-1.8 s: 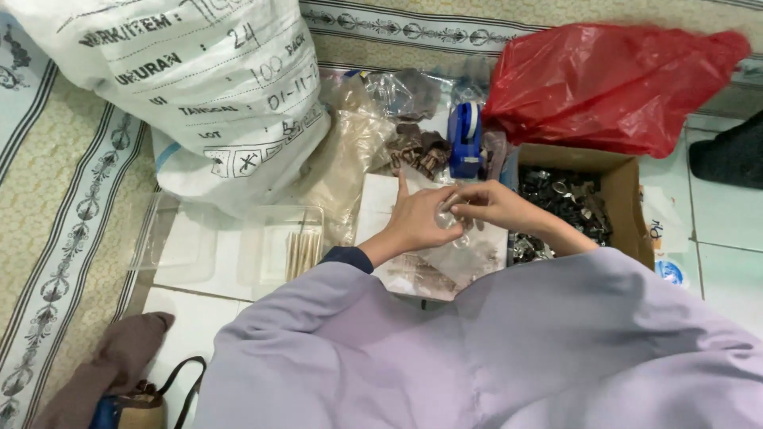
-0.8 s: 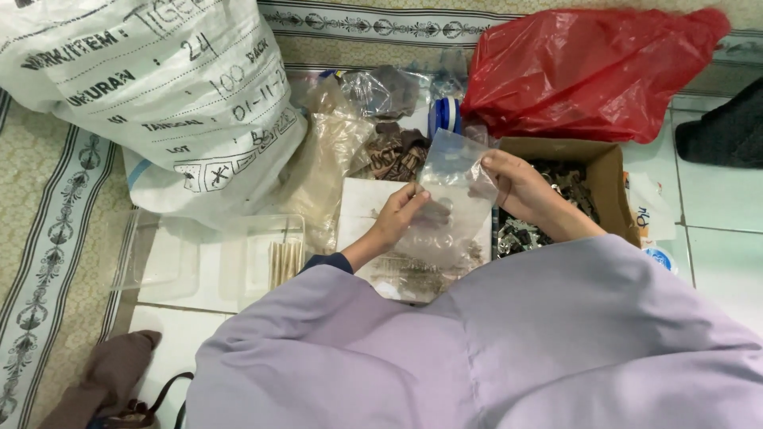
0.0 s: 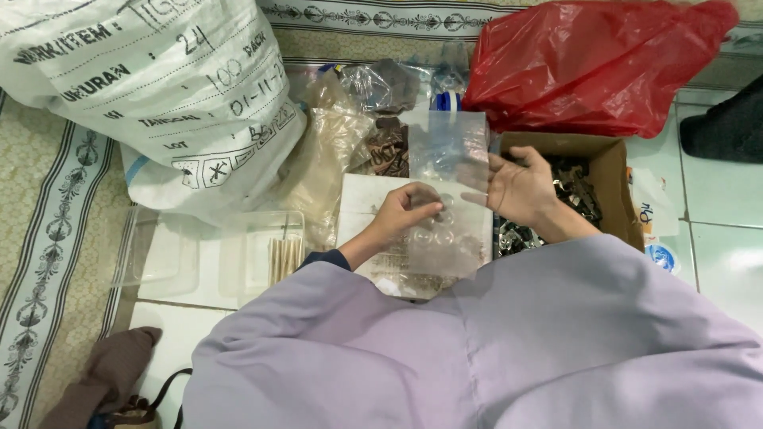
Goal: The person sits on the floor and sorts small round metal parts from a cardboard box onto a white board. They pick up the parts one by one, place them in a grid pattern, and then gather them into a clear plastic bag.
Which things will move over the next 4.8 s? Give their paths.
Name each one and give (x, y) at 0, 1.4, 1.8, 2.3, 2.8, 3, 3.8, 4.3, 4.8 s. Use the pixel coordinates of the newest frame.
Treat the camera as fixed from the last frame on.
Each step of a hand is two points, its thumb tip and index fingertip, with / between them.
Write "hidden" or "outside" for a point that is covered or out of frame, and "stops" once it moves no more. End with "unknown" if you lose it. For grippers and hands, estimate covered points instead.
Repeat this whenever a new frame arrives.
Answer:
clear plastic bag: (447, 194) (434, 187) (427, 184) (421, 188) (422, 192) (425, 196) (417, 189) (425, 195) (416, 191)
left hand: (444, 209)/(441, 198) (437, 192)/(445, 191) (434, 196)/(443, 185) (423, 195)/(433, 183) (420, 197)/(434, 185) (424, 201)/(437, 186) (407, 200)/(423, 185) (407, 200)/(430, 198) (418, 192)/(423, 208)
right hand: (513, 143)/(473, 152) (440, 202)/(450, 194) (439, 197)/(447, 195) (443, 199)/(443, 194) (442, 194)/(443, 192) (442, 193)/(444, 194) (483, 190)/(483, 189) (482, 210)/(477, 202) (471, 206)/(474, 204)

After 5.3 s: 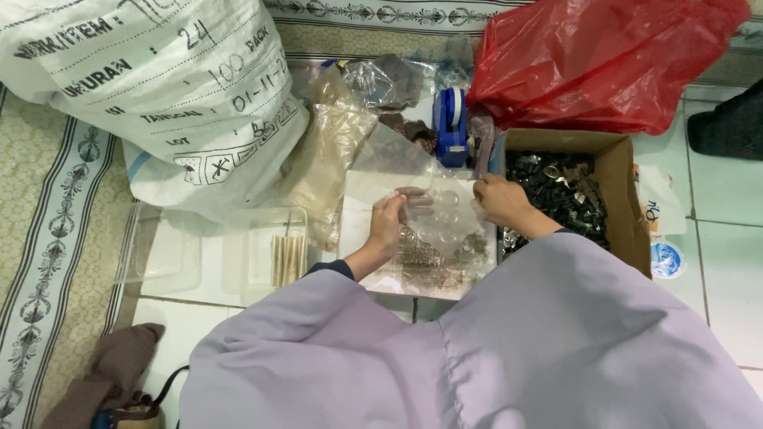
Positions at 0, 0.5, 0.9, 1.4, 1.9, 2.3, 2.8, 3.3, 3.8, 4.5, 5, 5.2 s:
clear plastic bag: (420, 188) (419, 189) (418, 188) (416, 189) (422, 191) (421, 225) (374, 232) (404, 229) (417, 236) (428, 235) (431, 235) (435, 236)
round metal disc: (450, 235) (450, 235) (450, 235) (450, 235) (450, 235) (450, 235) (450, 235) (450, 235) (450, 233) (444, 219) (438, 206) (436, 198)
left hand: (419, 188)/(427, 199) (419, 189)/(427, 201) (416, 190)/(429, 198) (404, 194)/(424, 191) (406, 167)/(409, 154) (407, 192)/(402, 179) (353, 210)/(352, 201) (417, 225)/(412, 223) (433, 223)/(429, 223) (431, 212)/(428, 216) (428, 209)/(425, 212) (425, 208)/(420, 204)
right hand: (477, 201)/(480, 196) (482, 197)/(482, 190) (485, 186)/(487, 191) (480, 186)/(485, 185) (449, 197)/(446, 192) (451, 203)/(444, 198) (441, 229)/(441, 211) (479, 243)/(475, 226) (450, 243)/(450, 226) (435, 213)/(440, 220) (435, 212)/(445, 214) (437, 207)/(449, 210)

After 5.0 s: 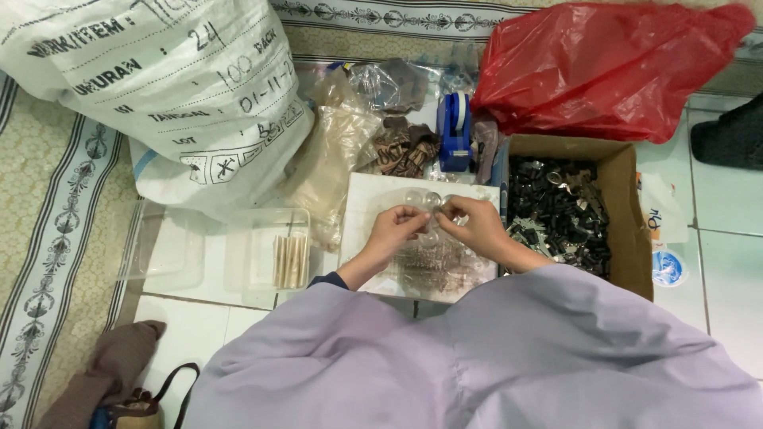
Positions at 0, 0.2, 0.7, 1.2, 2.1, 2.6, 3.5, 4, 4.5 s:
clear plastic bag: (432, 241) (435, 241) (421, 228) (423, 237) (440, 239) (438, 236) (425, 227) (429, 232) (437, 238)
round metal disc: (453, 221) (453, 221) (453, 221) (456, 220) (447, 205) (447, 197) hidden hidden hidden
round metal disc: (431, 239) (431, 239) (431, 239) (431, 239) (431, 239) (431, 239) (431, 240) (439, 229) (429, 209)
left hand: (429, 215)/(426, 217) (426, 214)/(421, 210) (369, 183)/(367, 183) (418, 199)/(415, 191) (433, 222)/(428, 217) (419, 209)/(418, 205) (422, 204)/(419, 201) (424, 217)/(422, 212) (420, 207)/(418, 205)
right hand: (436, 217)/(446, 220) (438, 212)/(450, 216) (448, 192)/(445, 191) (456, 227)/(457, 210) (445, 204)/(453, 216) (441, 197)/(441, 198) (433, 253)/(429, 229) (432, 244)/(435, 237) (430, 220)/(442, 220)

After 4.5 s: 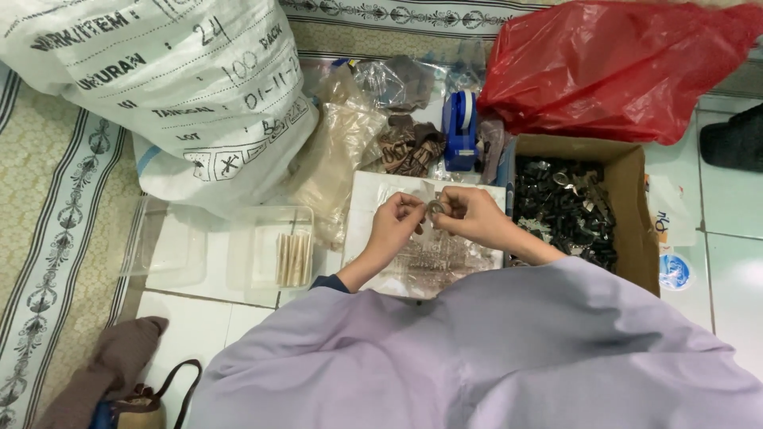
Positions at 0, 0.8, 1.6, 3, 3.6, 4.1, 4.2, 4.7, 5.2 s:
clear plastic bag: (441, 238) (404, 216) (442, 232) (447, 233) (450, 237) (446, 234) (447, 234) (419, 220) (438, 219)
round metal disc: hidden (439, 219) (448, 199) hidden hidden hidden hidden hidden hidden
round metal disc: hidden hidden hidden (464, 207) (454, 190) (432, 195) hidden hidden hidden
round metal disc: (441, 201) (441, 201) (441, 201) (441, 201) hidden hidden hidden (443, 202) (458, 187)
left hand: (425, 207)/(423, 204) (349, 168)/(345, 172) (433, 204)/(432, 202) (408, 193)/(405, 189) (427, 204)/(426, 203) (419, 200)/(418, 200) (418, 197)/(417, 197) (359, 172)/(354, 170) (408, 184)/(405, 181)
right hand: (435, 220)/(447, 220) (443, 219)/(443, 208) (447, 207)/(453, 207) (463, 217)/(467, 200) (454, 191)/(462, 192) (431, 206)/(438, 201) (429, 198)/(430, 189) (441, 212)/(445, 192) (451, 196)/(462, 197)

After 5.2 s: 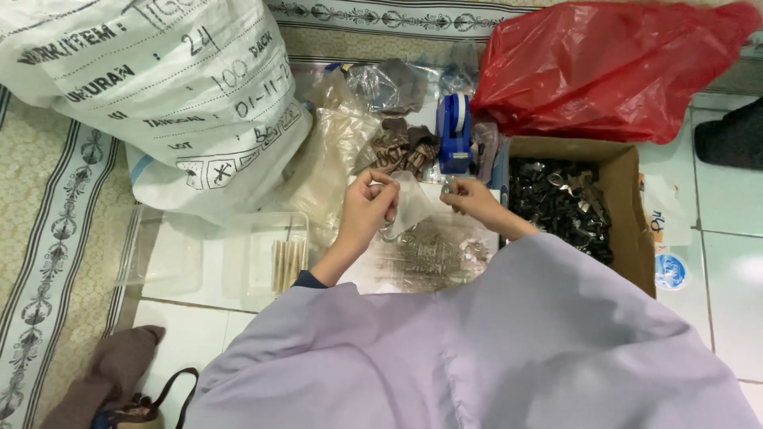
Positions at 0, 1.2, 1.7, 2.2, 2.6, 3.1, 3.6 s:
clear plastic bag: (427, 222) (385, 219) (421, 232) (429, 238) (411, 230) (411, 224) (430, 233)
round metal disc: (412, 222) (412, 222) (412, 222) (412, 222) (412, 222) (423, 215) (430, 179)
left hand: (396, 187)/(393, 183) (342, 181)/(337, 179) (401, 204)/(400, 201) (402, 202)/(401, 199) (358, 193)/(355, 192) (373, 192)/(371, 189) (389, 191)/(386, 189)
right hand: (443, 198)/(454, 198) (423, 207)/(418, 192) (416, 212)/(421, 199) (409, 197)/(422, 194) (423, 203)/(419, 189) (415, 220)/(422, 212) (432, 187)/(444, 174)

